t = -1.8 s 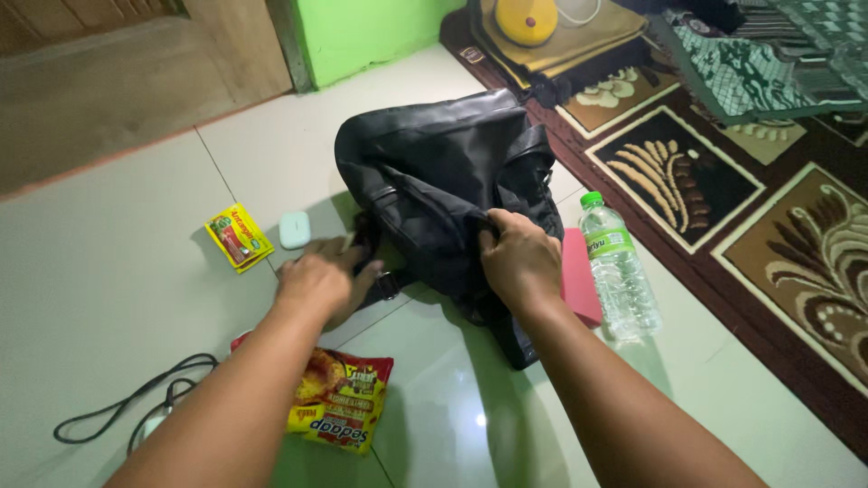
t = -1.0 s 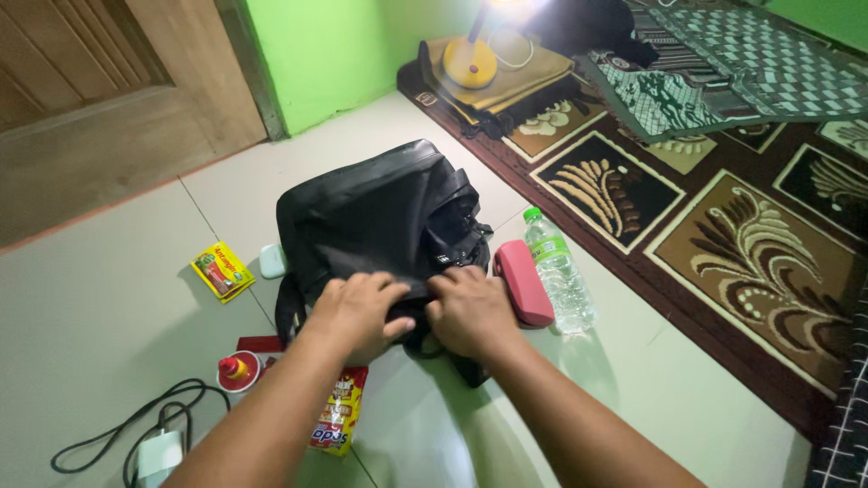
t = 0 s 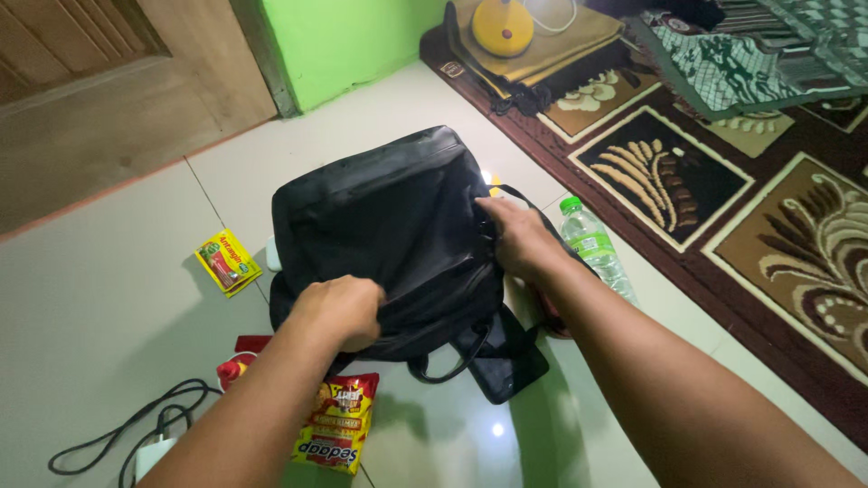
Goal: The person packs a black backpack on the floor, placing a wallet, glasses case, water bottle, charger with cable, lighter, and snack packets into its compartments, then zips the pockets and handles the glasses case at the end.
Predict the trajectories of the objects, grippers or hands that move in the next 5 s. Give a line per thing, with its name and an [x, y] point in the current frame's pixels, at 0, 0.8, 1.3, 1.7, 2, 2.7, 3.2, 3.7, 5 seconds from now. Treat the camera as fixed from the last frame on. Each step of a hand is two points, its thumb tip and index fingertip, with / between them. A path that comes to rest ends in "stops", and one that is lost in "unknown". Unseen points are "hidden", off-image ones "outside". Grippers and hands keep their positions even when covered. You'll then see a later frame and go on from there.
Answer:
black backpack: [384, 244] [383, 232] [385, 235] [385, 236] [391, 229] [415, 267] [416, 238] [424, 257] [385, 241]
left hand: [365, 324]/[376, 309] [471, 187]/[442, 198] [498, 283]/[474, 270] [499, 241]/[487, 239] [439, 297]/[430, 248] [393, 158]/[383, 177] [384, 280]/[395, 253] [401, 278]/[406, 246] [202, 343]/[214, 318]
right hand: [503, 233]/[473, 195] [520, 275]/[518, 276] [500, 305]/[503, 295] [424, 356]/[426, 350] [413, 345]/[418, 339] [308, 317]/[322, 295] [459, 313]/[461, 297] [523, 269]/[519, 267] [240, 394]/[241, 345]

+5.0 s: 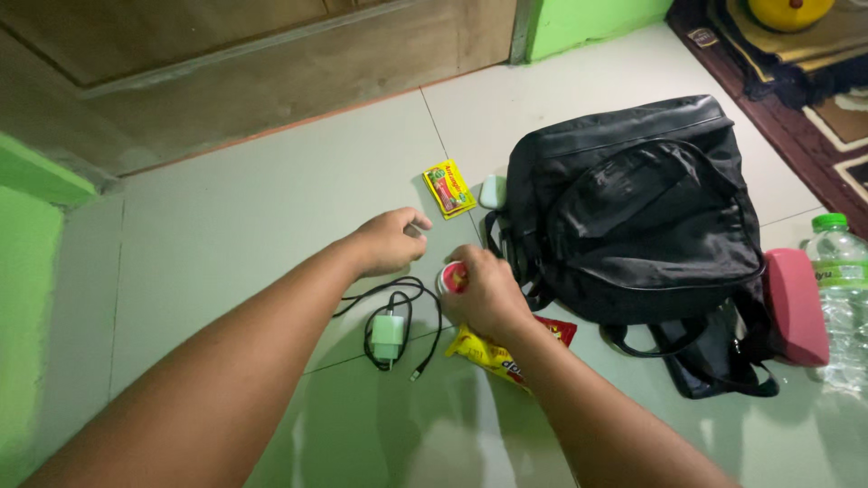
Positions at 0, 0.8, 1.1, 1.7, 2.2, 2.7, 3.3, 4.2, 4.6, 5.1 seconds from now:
small red-capped yellow bottle with round tin: [454, 278] [683, 207] [783, 243] [709, 225] hidden hidden hidden hidden hidden hidden
white charger with black cable: [388, 335] [388, 335] [388, 335] [388, 335] [388, 335] [398, 317] [420, 278] [761, 129] outside outside
left hand: [425, 248]/[430, 230] [654, 214]/[643, 198] [701, 205]/[661, 156] [642, 141]/[630, 140] [544, 167]/[533, 178] [352, 312]/[345, 287] [388, 270]/[365, 210] [837, 43]/[739, 32] outside outside
right hand: [450, 300]/[457, 258] [690, 216]/[665, 191] [774, 247]/[755, 233] [700, 245]/[694, 232] [594, 260]/[597, 259] [382, 353]/[406, 275] [411, 309]/[428, 254] [802, 167]/outside [831, 242]/[793, 226] outside

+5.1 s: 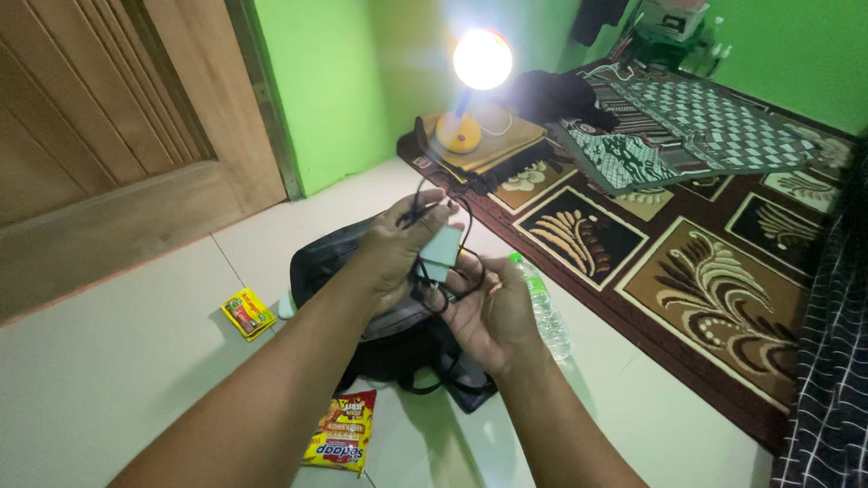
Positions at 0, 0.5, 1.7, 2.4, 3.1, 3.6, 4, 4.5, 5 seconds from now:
white charger with black cable: [438, 253] [455, 285] [470, 266] [449, 261] [402, 217] [434, 262] [412, 252] [427, 281] [413, 288]
left hand: [439, 209]/[440, 198] [416, 217]/[428, 227] [455, 258]/[434, 230] [456, 234]/[470, 259] [409, 214]/[397, 204] [438, 242]/[439, 252] [417, 232]/[421, 243] [436, 263]/[439, 277] [431, 273]/[420, 284]
right hand: [477, 249]/[452, 249] [462, 259]/[447, 261] [494, 230]/[476, 239] [481, 247]/[474, 268] [463, 283]/[430, 293] [426, 338]/[426, 372] [462, 297]/[462, 332] [440, 321]/[448, 350] [462, 286]/[459, 311]

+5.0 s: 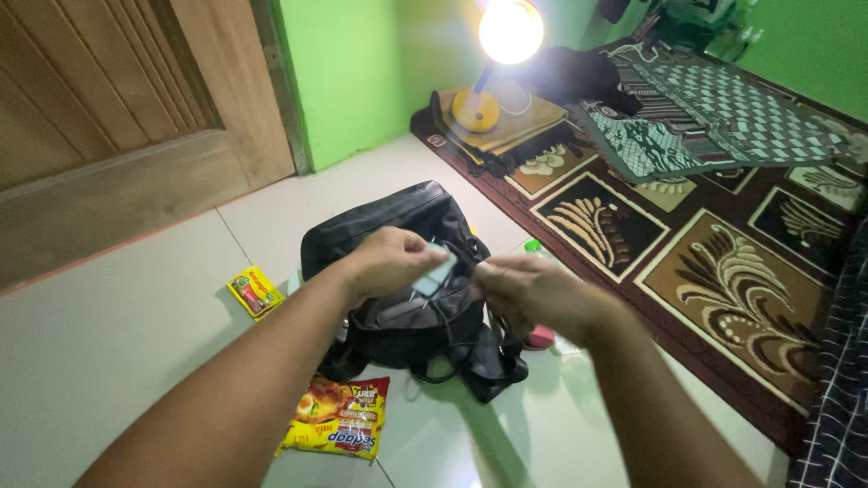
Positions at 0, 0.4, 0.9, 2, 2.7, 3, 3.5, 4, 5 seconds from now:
black backpack: [396, 282] [396, 282] [396, 282] [396, 282] [396, 282] [396, 282] [396, 282] [400, 266] [386, 264]
white charger with black cable: [433, 272] [439, 260] [427, 276] [398, 274] [418, 307] [433, 256] [446, 304] [497, 321] [419, 291]
left hand: [448, 256]/[435, 268] [448, 236]/[429, 261] [439, 268]/[417, 283] [401, 261]/[387, 273] [434, 291]/[411, 305] [425, 233]/[431, 250] [450, 291]/[435, 291] [438, 338]/[438, 292] [416, 252]/[413, 248]
right hand: [483, 272]/[479, 298] [449, 311]/[447, 334] [475, 263]/[492, 280] [475, 267]/[480, 296] [480, 271]/[489, 286] [432, 304]/[426, 326] [486, 276]/[446, 304] [502, 301]/[491, 317] [444, 290]/[453, 271]

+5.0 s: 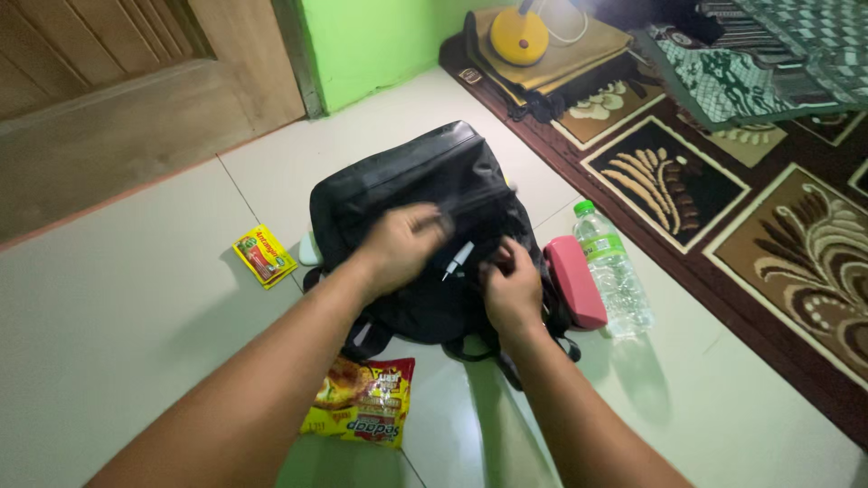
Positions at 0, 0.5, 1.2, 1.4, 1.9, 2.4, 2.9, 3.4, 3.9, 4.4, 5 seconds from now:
black backpack: [420, 233] [420, 245] [420, 245] [420, 245] [420, 245] [420, 245] [420, 245] [418, 238] [425, 251] [421, 242] [417, 242]
yellow sachets: [264, 255] [264, 255] [271, 263] [271, 258] [283, 251] [421, 264] [501, 259] [569, 269] [494, 298] [429, 301] hidden
left hand: [457, 219]/[451, 212] [328, 243]/[323, 247] [276, 266]/[227, 228] [274, 281]/[240, 237] [287, 255]/[284, 245] [424, 251]/[431, 229] [482, 221]/[489, 226] [472, 339]/[473, 272] [404, 179]/[398, 190] [434, 263]/[434, 250] [291, 261]/[292, 251]
right hand: [485, 261]/[496, 238] [466, 283]/[467, 269] [336, 323]/[331, 306] [341, 321]/[336, 304] [352, 278]/[363, 260] [439, 244]/[438, 257] [520, 253]/[511, 249] [582, 267]/[577, 263] [506, 293]/[494, 287] [496, 311]/[489, 300] [399, 308]/[395, 299]

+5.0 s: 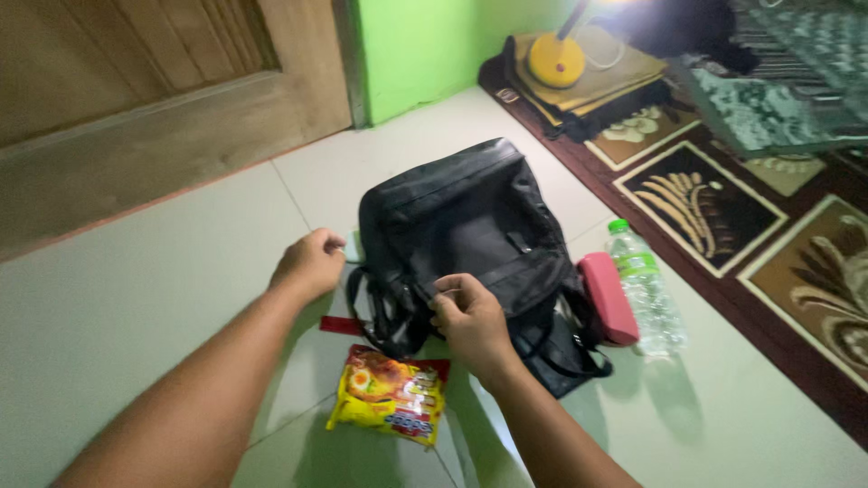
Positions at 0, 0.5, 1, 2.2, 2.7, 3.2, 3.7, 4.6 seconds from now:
white earbud case: [351, 248] [355, 245] [359, 241] [568, 243] [564, 241] [580, 234] [580, 273] [573, 270]
left hand: [339, 253]/[339, 243] [356, 262]/[352, 232] [368, 250]/[369, 228] [553, 239]/[551, 230] [546, 250]/[531, 233] [572, 257]/[542, 237] [568, 284]/[537, 255] [526, 264]/[516, 247]
right hand: [439, 299]/[435, 291] [414, 310]/[412, 300] [450, 277]/[447, 268] [590, 243]/[575, 233] [582, 256]/[578, 226] [618, 235]/[594, 219] [619, 239]/[580, 251] [603, 256]/[577, 262]

